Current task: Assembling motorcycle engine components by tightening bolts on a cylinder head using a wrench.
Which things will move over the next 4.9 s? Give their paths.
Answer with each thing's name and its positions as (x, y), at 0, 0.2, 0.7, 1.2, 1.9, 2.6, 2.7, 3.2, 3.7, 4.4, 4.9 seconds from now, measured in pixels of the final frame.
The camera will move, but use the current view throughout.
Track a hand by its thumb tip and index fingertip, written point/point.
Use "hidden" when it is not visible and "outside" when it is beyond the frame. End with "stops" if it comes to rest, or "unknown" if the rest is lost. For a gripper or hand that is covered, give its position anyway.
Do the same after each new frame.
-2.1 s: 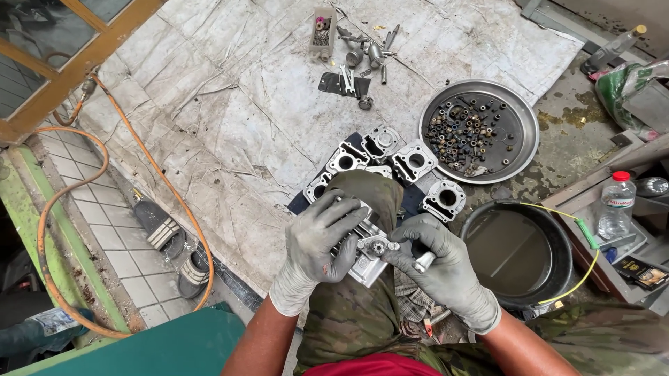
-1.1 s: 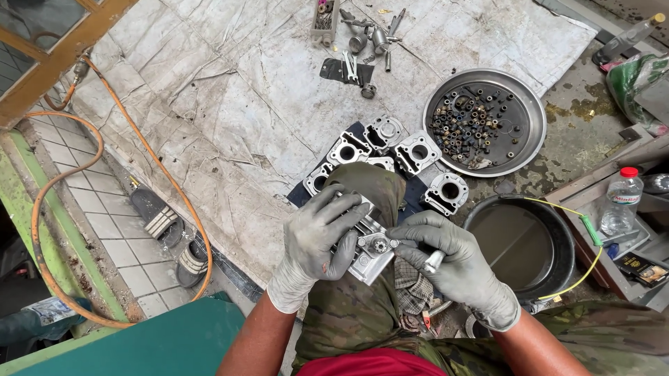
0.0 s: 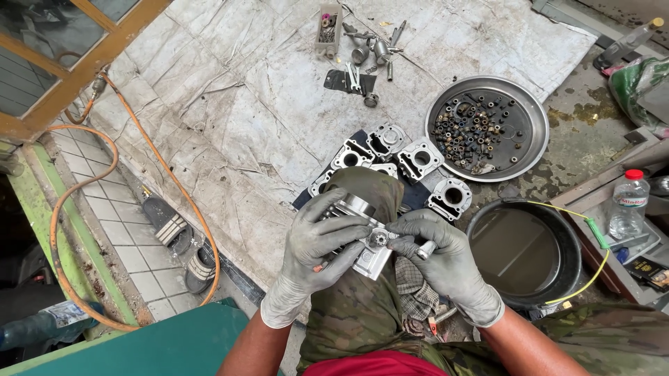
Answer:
finned silver engine cylinder head: (363, 237) (364, 239) (361, 233) (366, 229) (368, 222) (373, 221) (375, 222) (373, 220) (377, 218) (382, 222) (382, 222)
silver ring wrench: (425, 250) (426, 249) (452, 263) (464, 286) (442, 272) (455, 265) (455, 265) (446, 272) (458, 244) (459, 273) (464, 238)
left hand: (365, 241)/(370, 234) (367, 256)/(371, 230) (371, 271)/(362, 205) (376, 263)/(364, 202) (384, 253)/(368, 198) (392, 253)/(377, 199) (392, 253)/(378, 200) (388, 248)/(384, 210) (394, 244)/(377, 203) (391, 250)/(385, 208) (396, 251)/(383, 207)
right hand: (387, 242)/(388, 231) (391, 243)/(388, 230) (432, 268)/(426, 263) (455, 306)/(442, 281) (440, 281)/(438, 251) (445, 279)/(439, 229) (441, 272)/(440, 228) (434, 279)/(433, 235) (432, 242)/(427, 217) (437, 274)/(436, 231) (433, 240)/(431, 215)

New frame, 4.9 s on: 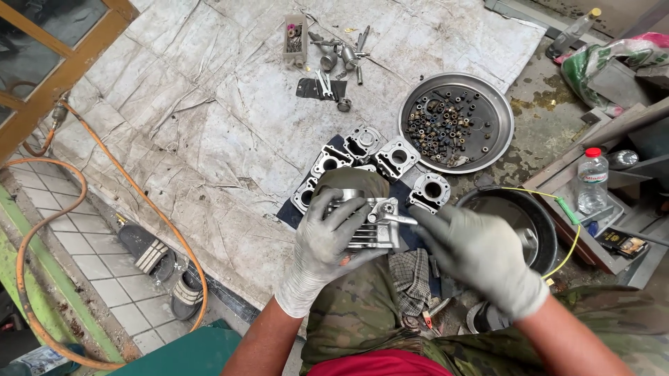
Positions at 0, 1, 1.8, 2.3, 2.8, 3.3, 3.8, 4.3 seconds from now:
finned silver engine cylinder head: (371, 221) (354, 227) (353, 225) stops
silver ring wrench: (452, 227) (395, 245) (394, 241) stops
left hand: (388, 247)/(370, 206) (382, 252)/(344, 190) stops
right hand: (423, 233)/(417, 209) (383, 229)/(378, 227) (386, 227)/(381, 223) (384, 232)/(378, 222) (388, 224)/(381, 218) (379, 233)/(374, 222) stops

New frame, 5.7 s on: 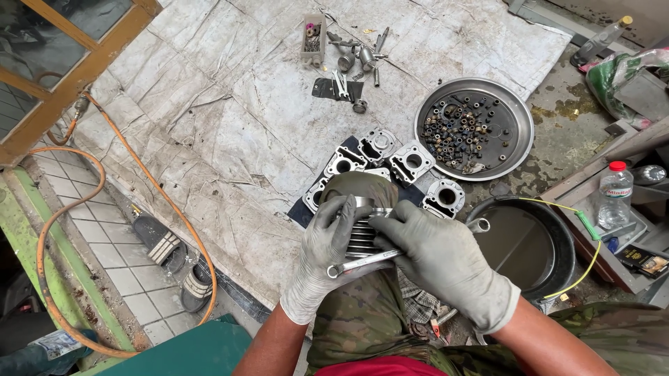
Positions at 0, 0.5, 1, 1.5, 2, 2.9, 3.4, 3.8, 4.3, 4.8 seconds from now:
finned silver engine cylinder head: (362, 231) (369, 229) (372, 231) (373, 234) (371, 233) (370, 233) (364, 238) (338, 243) (338, 250) (350, 247)
silver ring wrench: (405, 251) (465, 235) (478, 233) (473, 221) (471, 224) (474, 213) (457, 194) (425, 240) hidden hidden
gray checkered rag: (417, 298) (417, 298) (417, 298) (417, 298) (417, 298) (417, 298) (417, 298) (417, 298) (401, 285) (421, 205)
left hand: (387, 258)/(361, 200) (382, 258)/(368, 213) (374, 260)/(388, 206) (372, 266)/(390, 213) (374, 261)/(384, 207) (389, 267)/(379, 207) (383, 269)/(370, 203) (358, 272)/(338, 211) (360, 280)/(338, 217) (372, 278)/(349, 210)
right hand: (392, 253)/(380, 229) (459, 240)/(450, 224) (450, 229)/(441, 219) (442, 219)/(431, 216) (429, 220)/(421, 217) (433, 218)/(428, 210) (414, 196)/(414, 188) (418, 234)/(416, 238) (410, 276)/(417, 273) (423, 202)/(412, 205)

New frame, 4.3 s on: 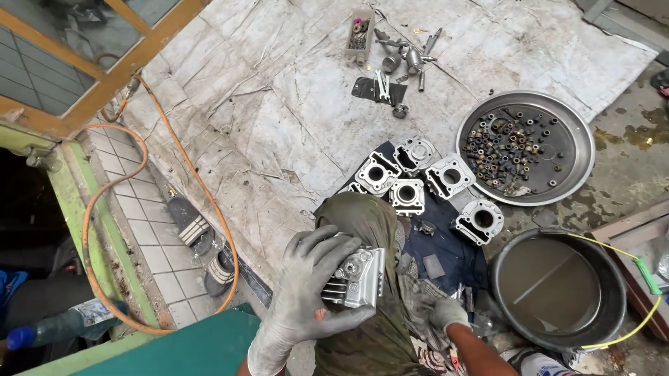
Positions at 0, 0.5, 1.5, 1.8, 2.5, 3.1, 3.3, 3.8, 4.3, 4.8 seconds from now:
finned silver engine cylinder head: (353, 277) (367, 275) (371, 268) (374, 272) (378, 273) stops
gray checkered rag: (421, 305) (443, 266) (396, 273) (366, 236) (451, 295) (463, 267) (450, 251) (483, 323) (464, 305) (442, 325)
left hand: (373, 313)/(357, 241) (387, 312)/(370, 236) (386, 306)/(378, 223) (389, 311)/(379, 227) (391, 312)/(386, 232) (394, 312)/(390, 230) (396, 311)/(393, 232) (396, 313)/(395, 229) (398, 309)/(393, 229) (399, 309)/(398, 229)
right hand: (433, 291)/(441, 288) (457, 228)/(443, 229) (387, 206)/(380, 210) (371, 180)/(378, 170) (441, 208)/(432, 209) (409, 228)/(406, 220) (429, 198)/(419, 192) (407, 229)/(408, 220) (431, 229)/(426, 224) (424, 257)/(423, 247)

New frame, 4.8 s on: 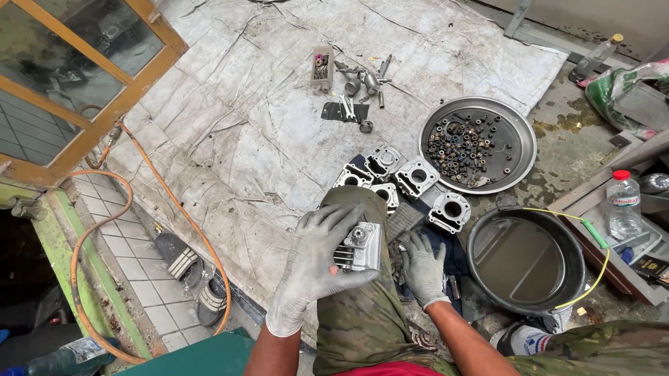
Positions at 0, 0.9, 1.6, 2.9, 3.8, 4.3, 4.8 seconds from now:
silver ring wrench: hidden (441, 230) (440, 205) (412, 317) (449, 229) (451, 217) (449, 224)
left hand: (377, 278)/(365, 209) (379, 284)/(373, 224) (380, 289)/(371, 225) (375, 285)/(366, 220) stops
right hand: (403, 253)/(402, 244) (404, 227)/(400, 213) (391, 236)/(373, 222) (423, 331)/(408, 321) (423, 235)/(422, 229) (416, 229)/(421, 221) (412, 230)/(416, 224)

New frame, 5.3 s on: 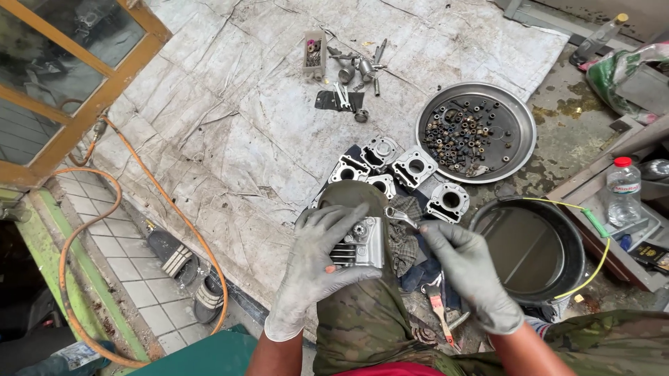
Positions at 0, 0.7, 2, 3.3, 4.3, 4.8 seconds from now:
finned silver engine cylinder head: (356, 242) (364, 246) (384, 248) (388, 244) (394, 240) (402, 242)
silver ring wrench: (426, 234) (408, 232) (432, 238) (502, 218) (503, 225) (522, 230)
left hand: (382, 283)/(369, 213) (388, 286)/(378, 221) (403, 293)/(394, 225) (403, 285)/(392, 212) (408, 283)/(411, 211) (421, 292)/(419, 214)
right hand: (425, 235)/(417, 235) (389, 237)/(385, 220) (410, 241)/(407, 226) (470, 218)/(464, 201) (464, 231)/(453, 216) (477, 242)/(455, 212)

